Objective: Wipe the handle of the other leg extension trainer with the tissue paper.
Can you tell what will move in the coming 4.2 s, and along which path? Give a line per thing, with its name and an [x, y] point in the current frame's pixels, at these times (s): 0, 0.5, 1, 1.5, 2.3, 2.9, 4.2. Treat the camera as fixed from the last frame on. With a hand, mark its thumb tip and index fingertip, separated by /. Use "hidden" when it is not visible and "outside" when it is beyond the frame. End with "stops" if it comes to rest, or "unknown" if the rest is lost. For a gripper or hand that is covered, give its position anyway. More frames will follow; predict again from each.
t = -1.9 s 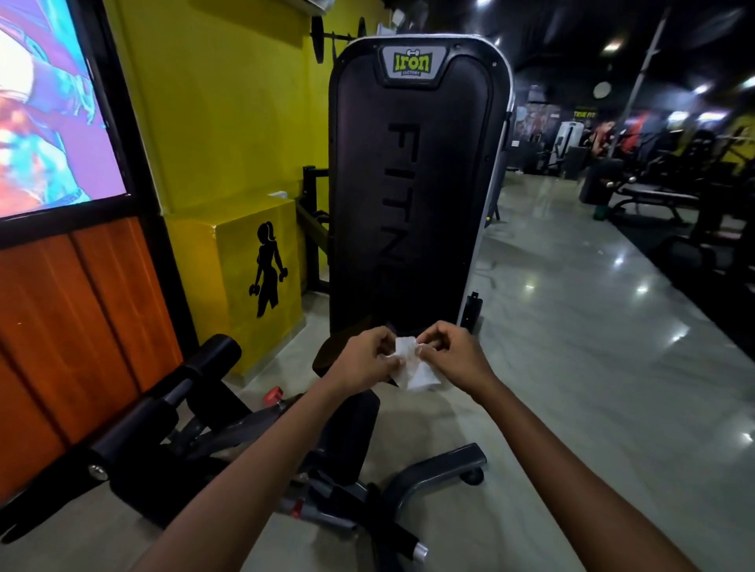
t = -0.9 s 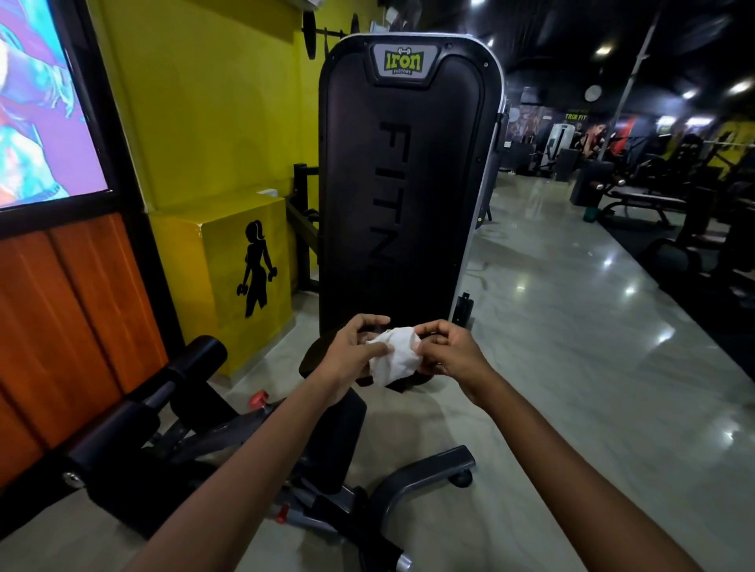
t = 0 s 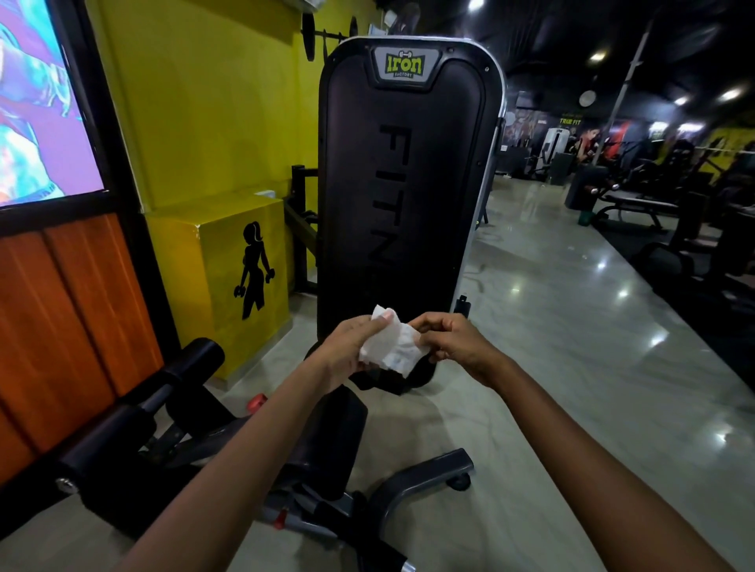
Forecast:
white tissue paper: [394, 343] [402, 328] [404, 327] [382, 336] [371, 344] [366, 352] [324, 519]
left hand: [392, 317]/[398, 330] [380, 318]/[373, 315] [380, 332]/[389, 320] [372, 319]/[382, 324] [366, 322]/[363, 329] [363, 332]/[360, 334] [331, 456]/[333, 426]
right hand: [419, 338]/[407, 336] [430, 311]/[429, 310] [416, 321]/[421, 290] [392, 339]/[389, 316] [388, 355]/[394, 345] [369, 368]/[379, 363] [336, 538]/[326, 519]

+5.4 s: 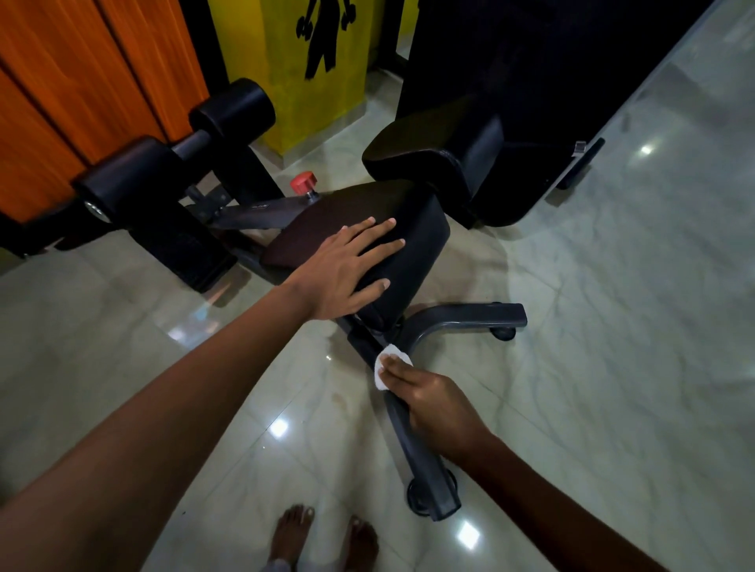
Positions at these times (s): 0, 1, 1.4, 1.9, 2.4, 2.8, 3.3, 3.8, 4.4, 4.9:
white tissue paper: [390, 363] [424, 415] [392, 388] [355, 347] [387, 338] [396, 355] [418, 375] [437, 400] [403, 353] [396, 345]
right hand: [412, 402]/[383, 376] [459, 446]/[421, 422] [414, 413]/[391, 385] [365, 350]/[357, 346] [385, 346]/[379, 341] [394, 361]/[391, 349] [406, 375]/[403, 368] [433, 407]/[427, 396] [391, 357]/[393, 353] [396, 345]/[404, 347]

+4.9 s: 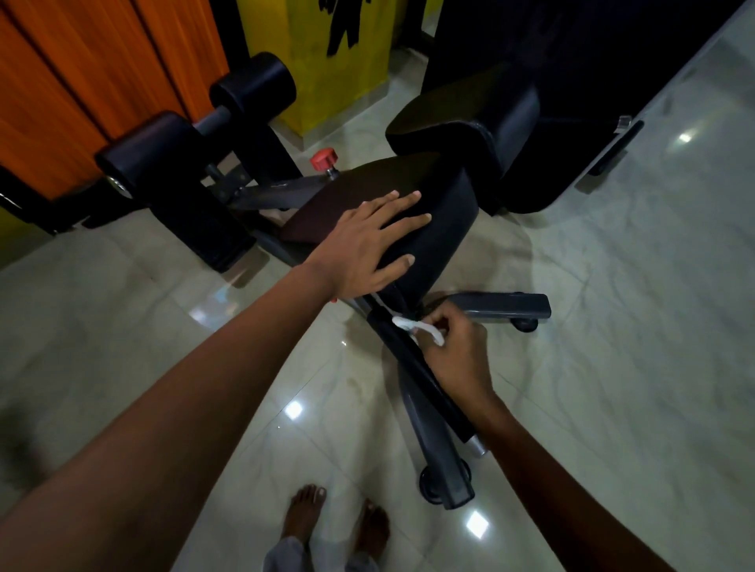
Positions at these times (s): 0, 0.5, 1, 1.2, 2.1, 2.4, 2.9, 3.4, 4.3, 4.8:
white tissue paper: [418, 328] [384, 322] [385, 338] [392, 344] [421, 385] [409, 386] [434, 426] [407, 386] [372, 334] [426, 363]
right hand: [418, 328]/[427, 330] [397, 363]/[393, 361] [413, 355]/[400, 354] [418, 374]/[411, 369] [429, 404]/[443, 416] [440, 425]/[429, 414] [459, 449]/[475, 454] [390, 346]/[381, 339] [403, 340]/[385, 325] [433, 360]/[419, 352]

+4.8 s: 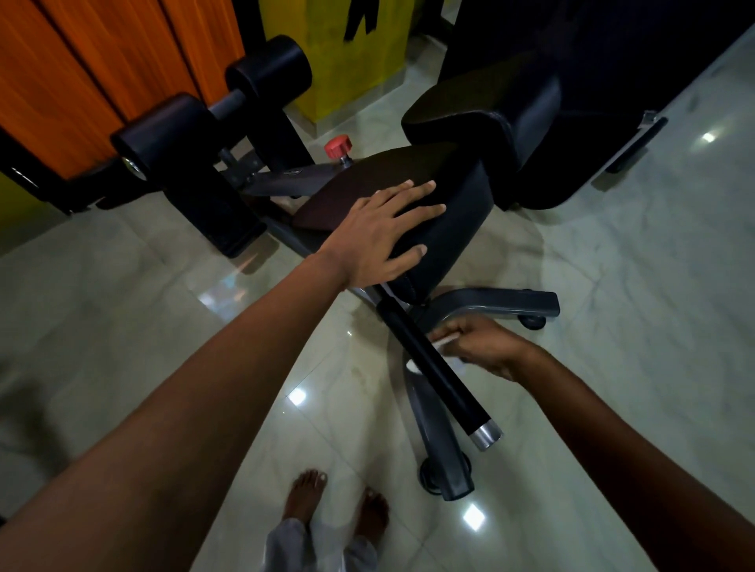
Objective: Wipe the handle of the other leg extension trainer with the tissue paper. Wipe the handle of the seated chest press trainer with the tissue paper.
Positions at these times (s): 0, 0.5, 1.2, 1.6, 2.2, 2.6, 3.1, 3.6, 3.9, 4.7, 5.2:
white tissue paper: [434, 355] [413, 323] [447, 347] [423, 382] [468, 375] [445, 352] [467, 383] [487, 351] [559, 221] outside hidden
left hand: [423, 245]/[439, 204] [423, 244]/[438, 202] [422, 243]/[438, 202] [423, 244]/[437, 203] [424, 246]/[439, 204] [423, 244]/[439, 204] [424, 245]/[439, 205] [425, 249]/[438, 207] [408, 190]/[412, 150] unknown
right hand: [441, 352]/[427, 344] [432, 341]/[412, 329] [441, 341]/[431, 336] [445, 390]/[424, 377] [463, 374]/[450, 364] [464, 360]/[438, 345] [489, 392]/[462, 373] [488, 339]/[490, 335] [553, 188]/[563, 207] unknown

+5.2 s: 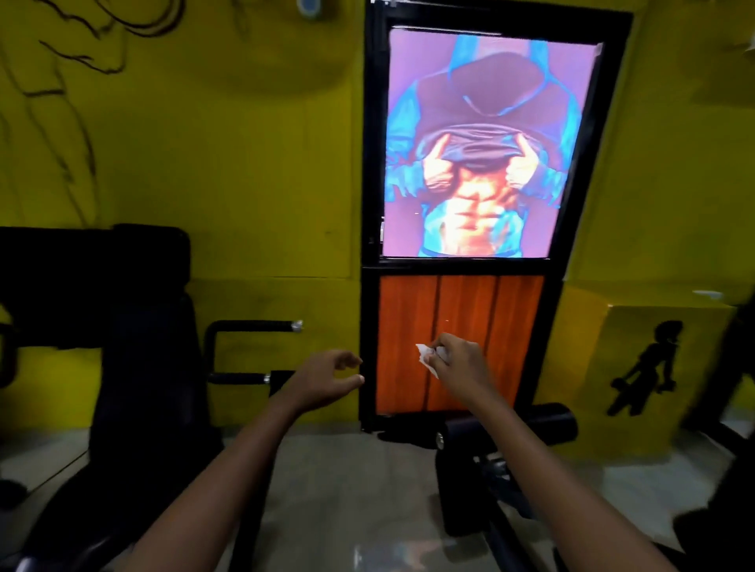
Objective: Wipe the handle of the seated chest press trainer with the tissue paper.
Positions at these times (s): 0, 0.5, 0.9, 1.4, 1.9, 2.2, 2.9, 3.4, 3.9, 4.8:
white tissue paper: [429, 356] [329, 356] [295, 344] [251, 343] [219, 351] [225, 349] [244, 348] [251, 343] [249, 355] [258, 371]
left hand: [365, 377]/[361, 365] [262, 391]/[260, 376] [231, 389]/[230, 374] [186, 382]/[188, 368] [160, 380]/[165, 364] [173, 372]/[177, 358] [201, 363]/[201, 354] [213, 359]/[214, 349] [206, 353]/[210, 342] [214, 347]/[219, 319]
right hand: [426, 351]/[432, 352] [324, 348]/[331, 355] [288, 339]/[297, 347] [247, 337]/[256, 343] [221, 346]/[225, 351] [226, 346]/[231, 348] [243, 347]/[249, 351] [250, 341]/[255, 346] [250, 350]/[252, 354] [260, 376]/[257, 373]

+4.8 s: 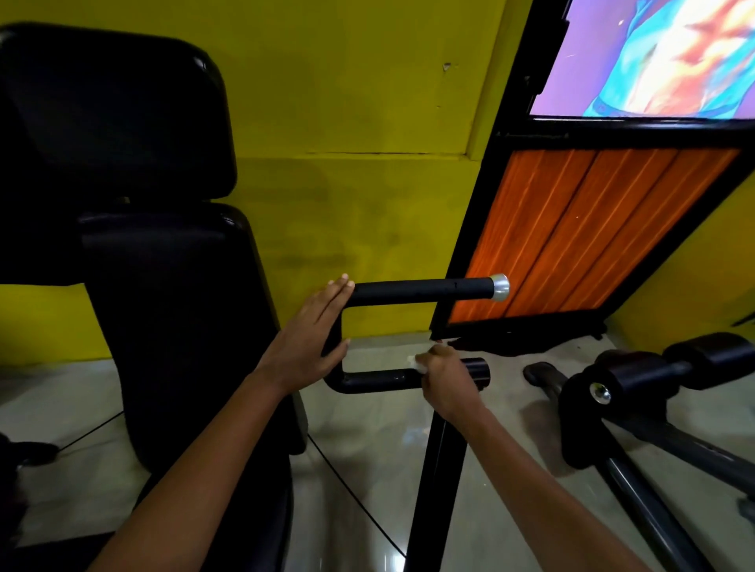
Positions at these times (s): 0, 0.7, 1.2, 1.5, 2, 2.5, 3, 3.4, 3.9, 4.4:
white tissue paper: [419, 362] [411, 368] [368, 372] [370, 369] [418, 369] [420, 366] [412, 366] [408, 364] [400, 366] hidden
left hand: [350, 338]/[348, 281] [347, 336]/[348, 281] [346, 337]/[349, 282] [347, 338]/[349, 283] [347, 337]/[348, 282] [346, 336]/[347, 282] [362, 322]/[361, 277] [365, 306]/[367, 274] [358, 306]/[363, 273] [356, 305]/[363, 273]
right hand: [430, 374]/[415, 364] [415, 376]/[403, 371] [378, 380]/[368, 383] [372, 373]/[367, 378] [433, 414]/[426, 390] [432, 376]/[422, 371] [413, 369]/[409, 369] [427, 373]/[410, 363] [406, 371]/[397, 368] [367, 376]/[364, 379]

